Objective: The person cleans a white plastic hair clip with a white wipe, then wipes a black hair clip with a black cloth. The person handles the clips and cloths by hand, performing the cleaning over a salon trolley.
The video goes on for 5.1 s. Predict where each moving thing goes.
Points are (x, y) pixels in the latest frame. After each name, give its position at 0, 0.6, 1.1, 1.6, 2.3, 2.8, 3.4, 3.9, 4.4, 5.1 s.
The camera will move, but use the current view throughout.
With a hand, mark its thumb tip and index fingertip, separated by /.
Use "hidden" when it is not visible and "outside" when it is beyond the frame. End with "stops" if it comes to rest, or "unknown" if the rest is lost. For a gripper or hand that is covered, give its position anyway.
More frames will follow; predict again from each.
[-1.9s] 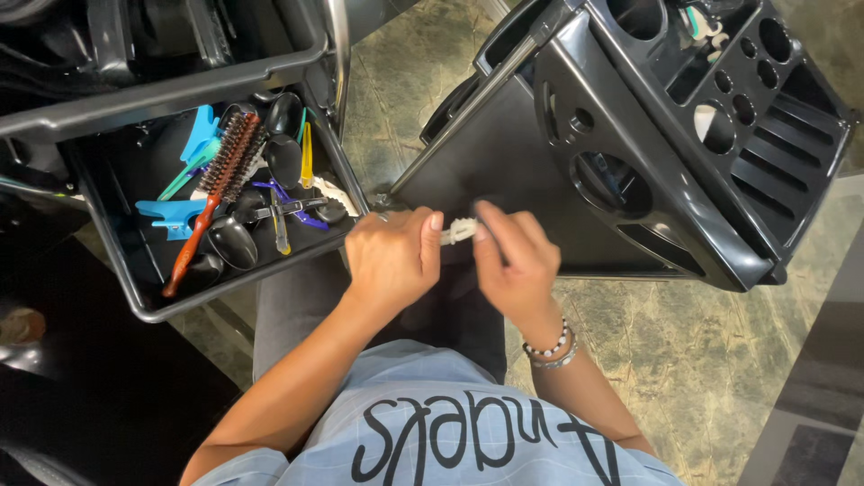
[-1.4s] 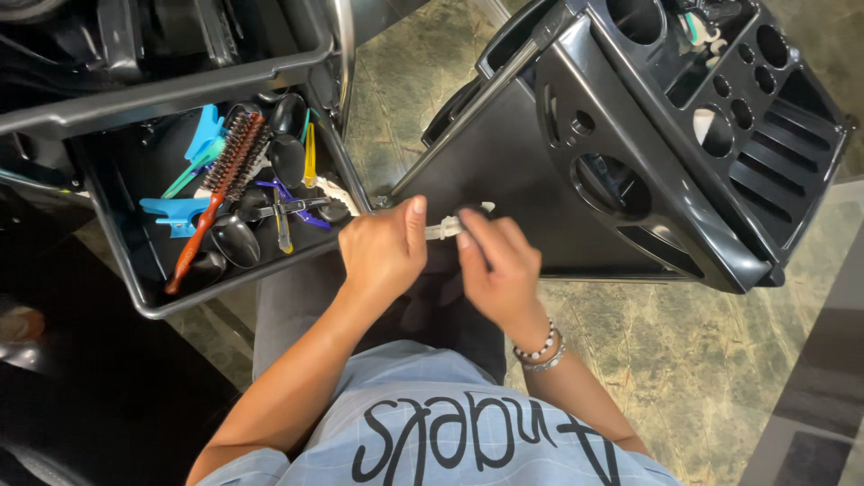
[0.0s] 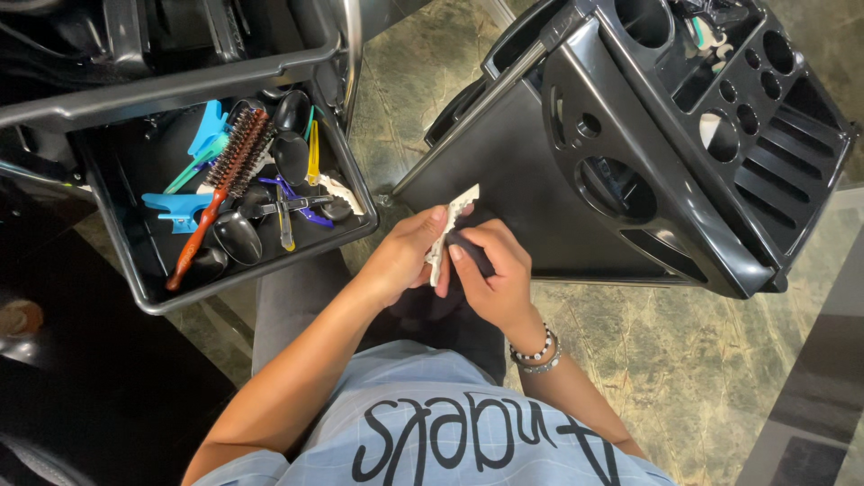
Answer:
white plastic hair clip: (447, 231) (455, 203) (451, 207) (451, 200) (445, 210) (438, 210) stops
black cloth: (471, 252) (462, 259) (483, 259) (495, 252) (508, 232) (518, 220) (501, 248) (500, 258) (490, 275) (488, 270)
left hand: (440, 206)/(468, 210) (447, 198)/(470, 212) (453, 203)/(462, 181) (462, 192)/(455, 191) (473, 202)/(451, 207) (468, 194)/(439, 214) (460, 200)/(445, 192) (453, 218)/(449, 169) (453, 226)/(452, 184) (451, 218)/(446, 194)
right hand: (452, 243)/(455, 237) (434, 265)/(460, 228) (484, 233)/(481, 251) (479, 235)/(484, 230) (494, 218)/(491, 211) (517, 206)/(517, 200) (483, 242)/(496, 248) (492, 254)/(496, 225) (465, 274)/(477, 249) (468, 261)/(470, 254)

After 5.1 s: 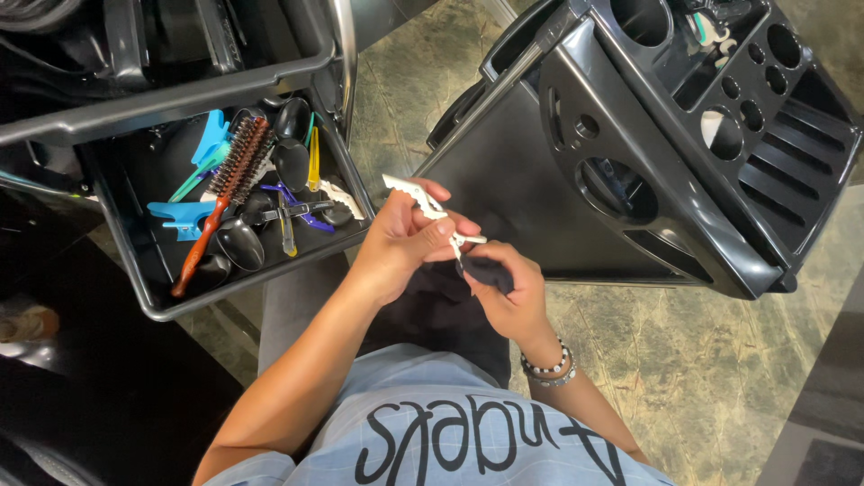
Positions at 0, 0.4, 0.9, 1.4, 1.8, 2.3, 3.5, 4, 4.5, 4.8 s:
white plastic hair clip: (433, 211) (426, 203) (424, 198) (423, 201) (457, 205) (461, 224) (482, 254) (495, 240) (476, 253) (469, 249)
black cloth: (486, 273) (483, 267) (466, 262) (449, 273) (439, 281) (483, 264) (532, 231) (529, 230) (535, 232) (479, 301)
left hand: (448, 221)/(444, 198) (447, 207)/(437, 196) (449, 195)/(431, 203) (443, 205)/(423, 202) (475, 213)/(459, 204) (448, 220)/(463, 194) (475, 243)/(503, 240) (481, 248)/(478, 255) (470, 229)/(504, 233) (467, 231)/(497, 229)
right hand: (466, 264)/(468, 257) (457, 262)/(464, 250) (457, 246)/(459, 239) (463, 256)/(447, 251) (425, 273)/(429, 256) (466, 252)/(470, 242) (518, 218)/(525, 211) (511, 217)/(515, 211) (521, 214)/(524, 210) (478, 244)/(484, 240)

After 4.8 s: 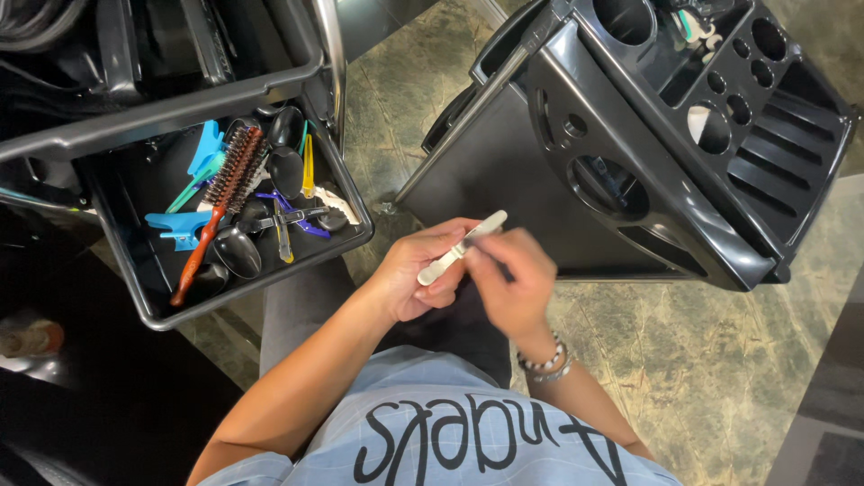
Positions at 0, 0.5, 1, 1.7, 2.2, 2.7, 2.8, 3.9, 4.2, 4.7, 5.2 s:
white plastic hair clip: (460, 248) (460, 250) (452, 248) (468, 254) (469, 260) (465, 245) (466, 247) (467, 255) (483, 209) (451, 222) (446, 209)
black cloth: (470, 300) (469, 298) (507, 238) (527, 229) (515, 244) (492, 264) (499, 258) (499, 236) (475, 258) (477, 258) (507, 250)
left hand: (457, 231)/(487, 229) (460, 230)/(485, 228) (454, 234)/(487, 226) (464, 244)/(495, 223) (430, 212)/(489, 225) (415, 208)/(479, 204) (418, 210)/(481, 206) (451, 221)/(484, 233) (450, 217)/(476, 223) (458, 218)/(462, 205) (464, 215)/(455, 204)
right hand: (467, 243)/(473, 239) (472, 241)/(477, 232) (491, 224)/(492, 217) (511, 213)/(516, 204) (502, 229)/(501, 220) (475, 253)/(476, 241) (481, 252)/(481, 238) (486, 227)/(489, 204) (462, 257)/(468, 231) (468, 252)/(462, 238) (497, 228)/(495, 236)

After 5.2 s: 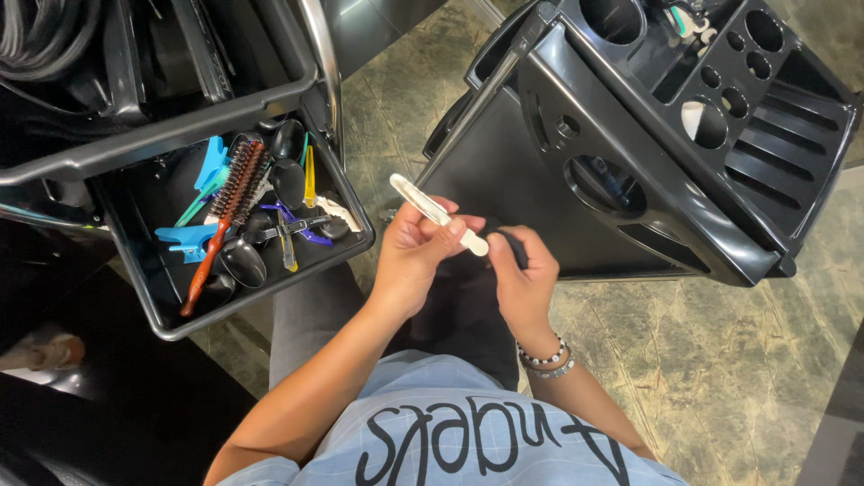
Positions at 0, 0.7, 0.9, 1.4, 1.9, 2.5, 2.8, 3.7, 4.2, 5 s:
white plastic hair clip: (437, 215) (436, 218) (432, 214) (434, 217) (402, 209) (299, 177) (274, 190) (354, 129) stops
black cloth: (505, 252) (512, 265) (479, 272) (491, 265) (483, 255) (451, 286) (447, 285) (577, 245) (704, 190) (731, 163)
left hand: (460, 220)/(452, 209) (455, 214)/(454, 218) (447, 213)/(446, 217) (459, 212)/(452, 222) (428, 208)/(416, 208) (318, 198)/(311, 193) (285, 224)/(267, 201) (520, 182)/(530, 150) (741, 4)/outside outside
right hand: (494, 232)/(492, 239) (488, 250)/(502, 246) (453, 264)/(465, 245) (476, 257)/(496, 227) (491, 239)/(484, 221) (480, 236)/(474, 223) (475, 237)/(471, 222) (616, 198)/(617, 174) outside outside

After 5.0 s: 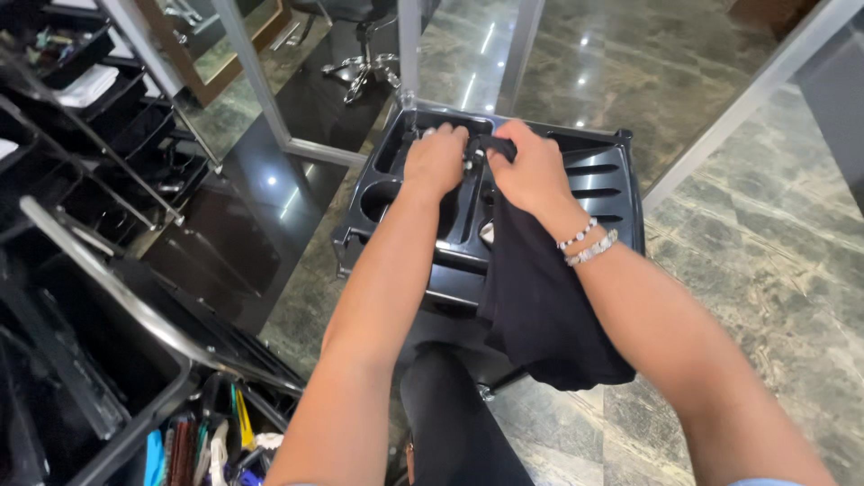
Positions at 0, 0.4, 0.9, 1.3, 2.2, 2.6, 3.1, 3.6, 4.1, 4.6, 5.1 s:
black cloth: (543, 297) (509, 332) (508, 328) (507, 327) (507, 335) (508, 333) (510, 336) (510, 329) (510, 328) (507, 319) (506, 329)
black hair clip: hidden (447, 165) (452, 180) (453, 191) (442, 176) (443, 178) (441, 202) (453, 199) (454, 192) (456, 192) (449, 189)
left hand: (457, 162)/(458, 144) (439, 178)/(436, 176) (451, 160)/(465, 150) (428, 146)/(470, 157) (403, 142)/(457, 149) (397, 140)/(461, 153) (413, 139)/(470, 161) (464, 156)/(475, 169) (459, 164)/(471, 165) (458, 165)/(471, 167) (448, 163)/(461, 165)
right hand: (489, 151)/(493, 135) (497, 161)/(501, 146) (482, 157)/(486, 147) (473, 166)/(469, 155) (445, 196)/(443, 187) (444, 196)/(436, 190) (450, 204)/(444, 203) (471, 175)/(464, 169) (461, 184)/(455, 173) (477, 165)/(473, 154) (453, 186)/(447, 178)

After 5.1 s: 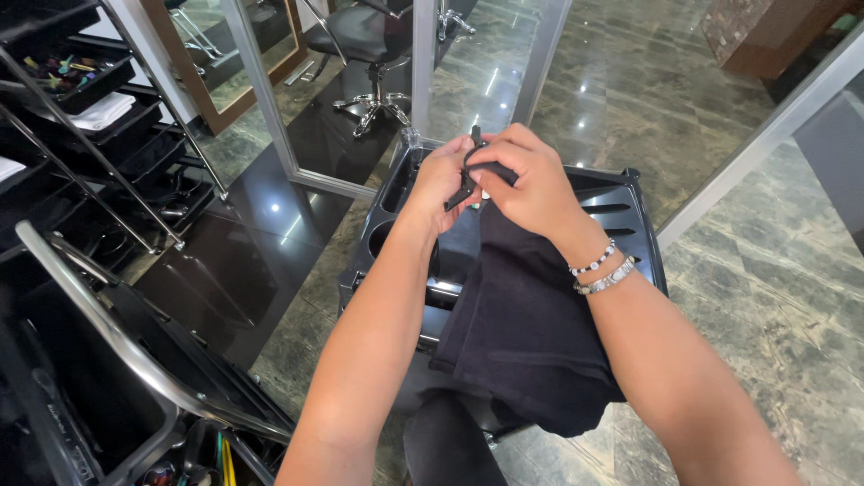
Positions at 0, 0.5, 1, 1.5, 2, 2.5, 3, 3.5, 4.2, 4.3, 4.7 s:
black cloth: (524, 327) (527, 326) (523, 330) (523, 332) (522, 344) (524, 325) (526, 322) (523, 319) (530, 321) stops
black hair clip: (467, 175) (465, 166) (460, 162) (461, 163) (459, 148) (455, 163) (476, 163) (474, 172) (481, 159) (482, 159) (482, 169)
left hand: (468, 147)/(482, 150) (468, 135)/(483, 138) (463, 134)/(476, 134) (459, 136)/(467, 131) (448, 119)/(474, 125) (459, 115)/(477, 125) (484, 127)/(490, 128) (476, 136)/(490, 143) (471, 137)/(486, 146) (475, 141)/(488, 149) (476, 143)/(496, 121)
right hand: (475, 170)/(470, 161) (458, 186)/(456, 175) (450, 190)/(446, 184) (458, 183)/(453, 176) (439, 213)/(432, 208) (481, 145)/(486, 126) (496, 144)/(491, 133) (487, 149)/(488, 136) (492, 153)/(487, 146) stops

